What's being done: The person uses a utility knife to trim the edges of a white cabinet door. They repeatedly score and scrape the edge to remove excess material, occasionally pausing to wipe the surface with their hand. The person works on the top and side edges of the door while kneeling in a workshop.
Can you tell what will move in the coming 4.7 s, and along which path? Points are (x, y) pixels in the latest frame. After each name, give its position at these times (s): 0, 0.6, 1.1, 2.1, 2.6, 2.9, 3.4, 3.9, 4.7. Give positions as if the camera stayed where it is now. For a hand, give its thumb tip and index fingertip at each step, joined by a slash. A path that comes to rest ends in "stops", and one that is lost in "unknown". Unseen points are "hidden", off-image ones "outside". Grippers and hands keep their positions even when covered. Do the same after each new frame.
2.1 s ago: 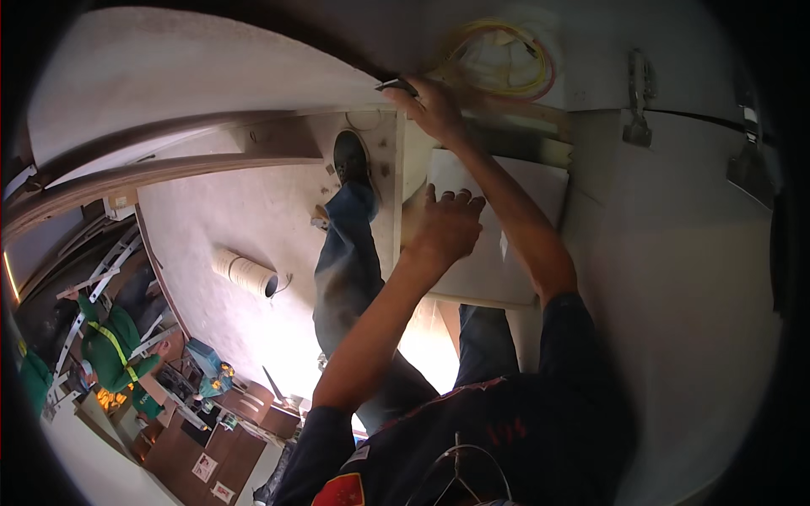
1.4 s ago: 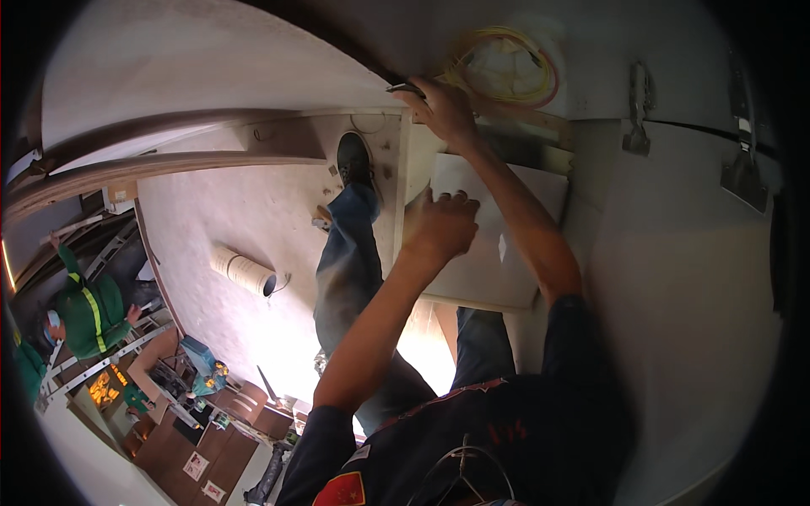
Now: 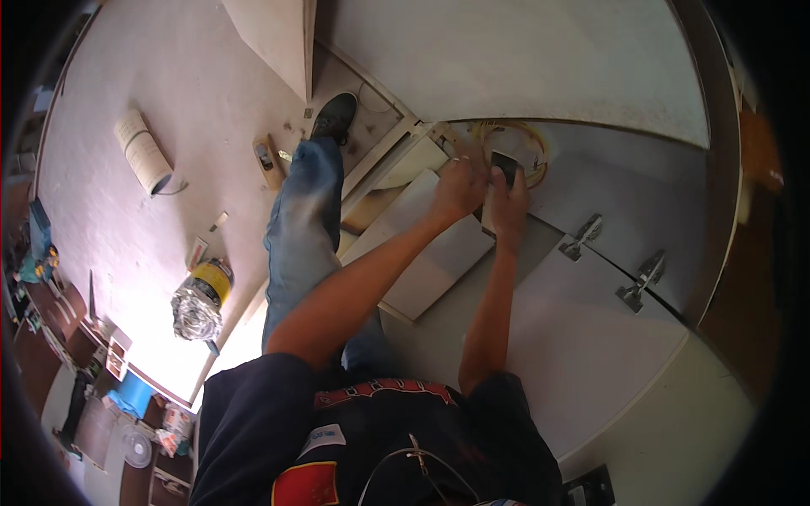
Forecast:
wide dark trimming blade with wooden handle: (502, 171) (502, 146) (478, 134) (473, 138) (463, 120) (467, 124) (467, 127) (470, 129) (474, 130)
left hand: (479, 176)/(473, 169) (507, 149)/(490, 145) (479, 153)/(454, 119) (446, 249)/(469, 216) (448, 153)/(441, 118) (466, 164)/(460, 125) (471, 168)/(467, 130) (471, 169)/(469, 132) (475, 175)/(470, 135)
right hand: (499, 170)/(505, 167) (496, 163)/(506, 153) (472, 141)/(472, 131) (469, 135)/(474, 127) (458, 117)/(463, 113) (454, 120)/(456, 122) (456, 120)/(459, 120) stops

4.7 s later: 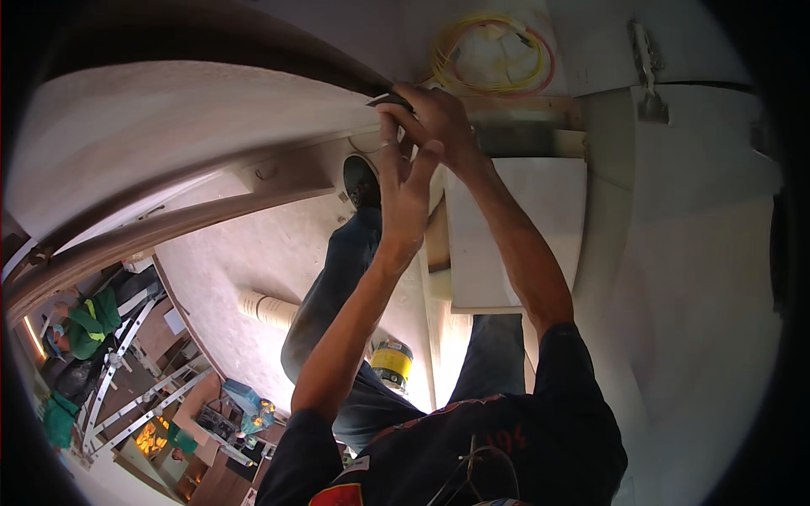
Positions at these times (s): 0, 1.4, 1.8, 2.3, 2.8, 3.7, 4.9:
wide dark trimming blade with wooden handle: (395, 101) (394, 98) (392, 96) (391, 100) (380, 98) (415, 114) (374, 102)
left hand: (432, 147)/(401, 107) (432, 148)/(396, 106) (430, 146)/(389, 101) (430, 149)/(392, 102) (425, 153)/(384, 104) (424, 176)/(389, 123) (426, 152)/(369, 104)
right hand: (380, 109)/(391, 97) (380, 108)/(390, 95) (379, 105)/(392, 96) (374, 106)/(386, 94) (367, 109)/(380, 93) (400, 121)/(406, 110) (370, 110)/(382, 99)

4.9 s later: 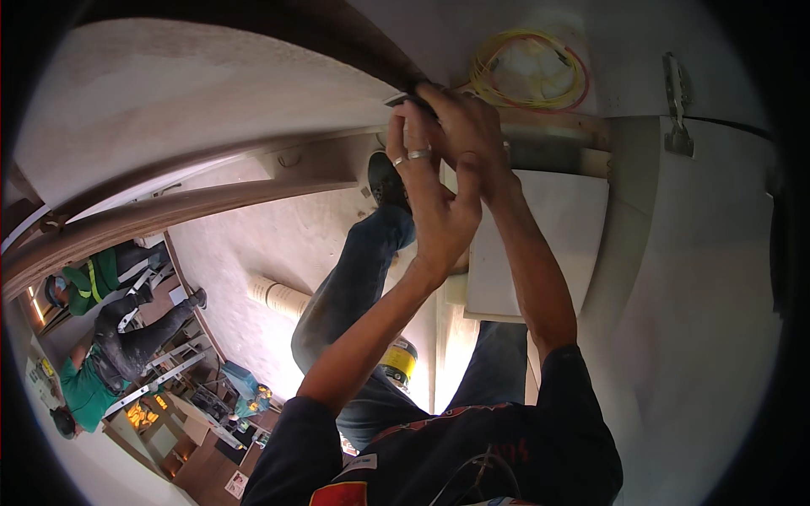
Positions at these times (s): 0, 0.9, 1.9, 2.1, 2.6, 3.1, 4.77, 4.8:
wide dark trimming blade with wooden handle: (419, 105) (422, 98) (419, 99) (425, 97) (375, 74) (345, 47) (468, 165) (470, 164)
left hand: (466, 161)/(416, 107) (478, 161)/(421, 103) (480, 158)/(422, 103) (486, 161)/(426, 104) (433, 129)/(378, 77) (398, 89)/(343, 47) (433, 58)/(358, 53) (436, 58)/(362, 47)
right hand: (413, 112)/(425, 103) (414, 111)/(424, 98) (408, 112)/(424, 103) (413, 111)/(426, 104) (368, 92)/(381, 81) (339, 70)/(353, 56) (461, 144)/(468, 153) (461, 145)/(468, 155)

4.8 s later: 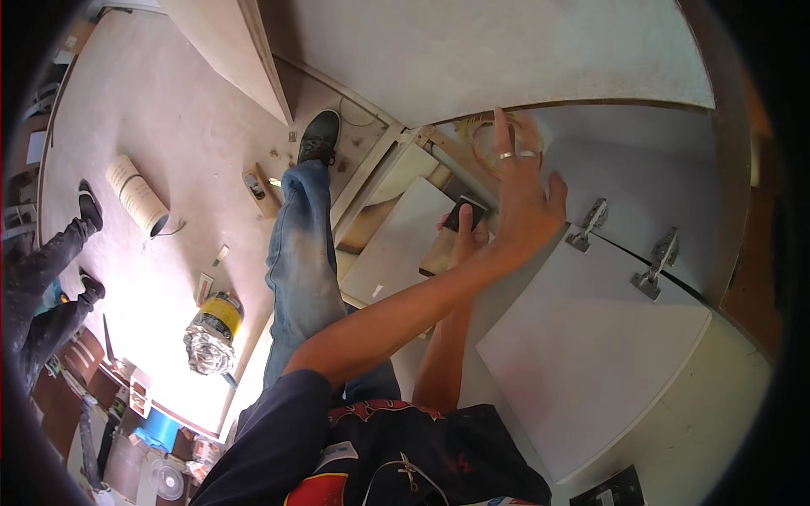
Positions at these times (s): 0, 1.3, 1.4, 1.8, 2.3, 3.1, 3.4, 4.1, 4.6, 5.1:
wide dark trimming blade with wooden handle: (459, 220) (451, 213) (452, 213) (460, 217) (488, 194) (535, 148) (561, 121) (564, 109) (565, 96) (572, 104)
left hand: (549, 174)/(521, 115) (550, 154)/(511, 92) (554, 147)/(509, 88) (559, 167)/(533, 104) (597, 165)/(566, 80) (563, 172)/(579, 105) (528, 156)/(558, 115) (523, 149)/(569, 103) (532, 144)/(569, 93) (539, 145)/(579, 97)
right hand: (468, 205)/(458, 211) (456, 206)/(448, 205) (457, 199)/(447, 204) (462, 204)/(460, 206) (495, 177)/(491, 179) (537, 173)/(535, 163) (553, 115)/(553, 109) (560, 109)/(562, 91) (563, 103)/(562, 80) (566, 106)/(567, 83)

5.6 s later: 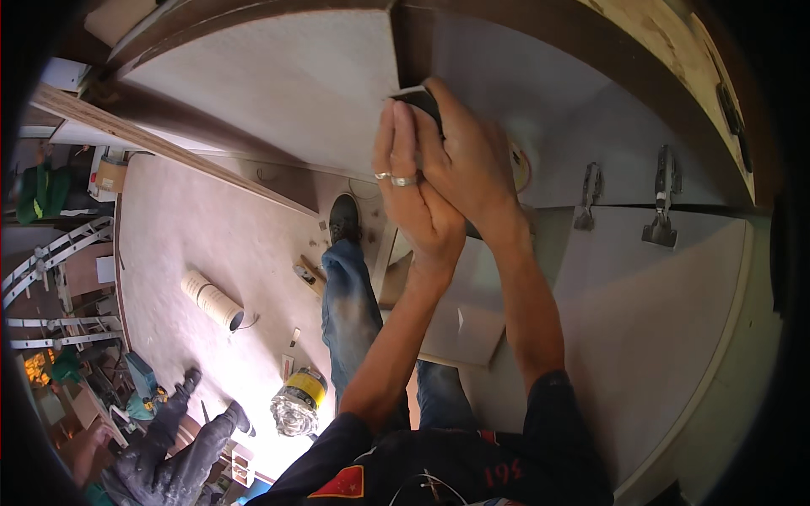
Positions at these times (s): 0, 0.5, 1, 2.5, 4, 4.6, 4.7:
wide dark trimming blade with wooden handle: (420, 108) (420, 113) (422, 107) (509, 141) (440, 108) (435, 80) (456, 70)
left hand: (420, 165)/(402, 110) (412, 168)/(400, 112) (417, 153)/(391, 102) (463, 144)/(427, 76) (415, 157)/(406, 96) (410, 143)/(391, 77) (457, 142)/(398, 73)
right hand: (416, 115)/(421, 99) (412, 115)/(417, 99) (414, 114)/(421, 99) (489, 131)/(491, 130) (421, 103)/(431, 90) (424, 78)/(433, 70) (445, 116)/(439, 75)

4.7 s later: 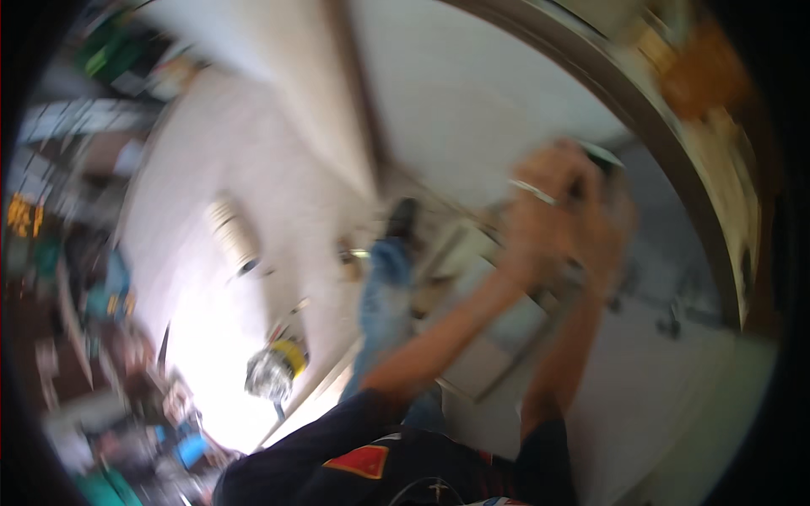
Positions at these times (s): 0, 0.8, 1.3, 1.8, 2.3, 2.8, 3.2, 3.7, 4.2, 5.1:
wide dark trimming blade with wooden handle: (601, 164) hidden hidden (576, 191) (575, 171) (576, 173) (581, 174) (584, 174) (571, 157) (568, 286)
left hand: (581, 211)/(579, 149) (603, 218)/(595, 151) (592, 227)/(607, 173) (542, 195)/(559, 155) (546, 188)/(560, 149) (543, 191)/(560, 152) (548, 193)/(564, 150) (547, 197)/(567, 151) (542, 193)/(558, 140) (555, 226)/(528, 179)
right hand: (571, 187)/(583, 157) (579, 216)/(587, 205) (583, 245)/(586, 237) (571, 179)/(572, 180) (568, 159)/(567, 161) (569, 161)/(566, 159) (574, 163)/(571, 160) (574, 159)/(573, 156) (566, 155)/(569, 157) (562, 275)/(558, 274)

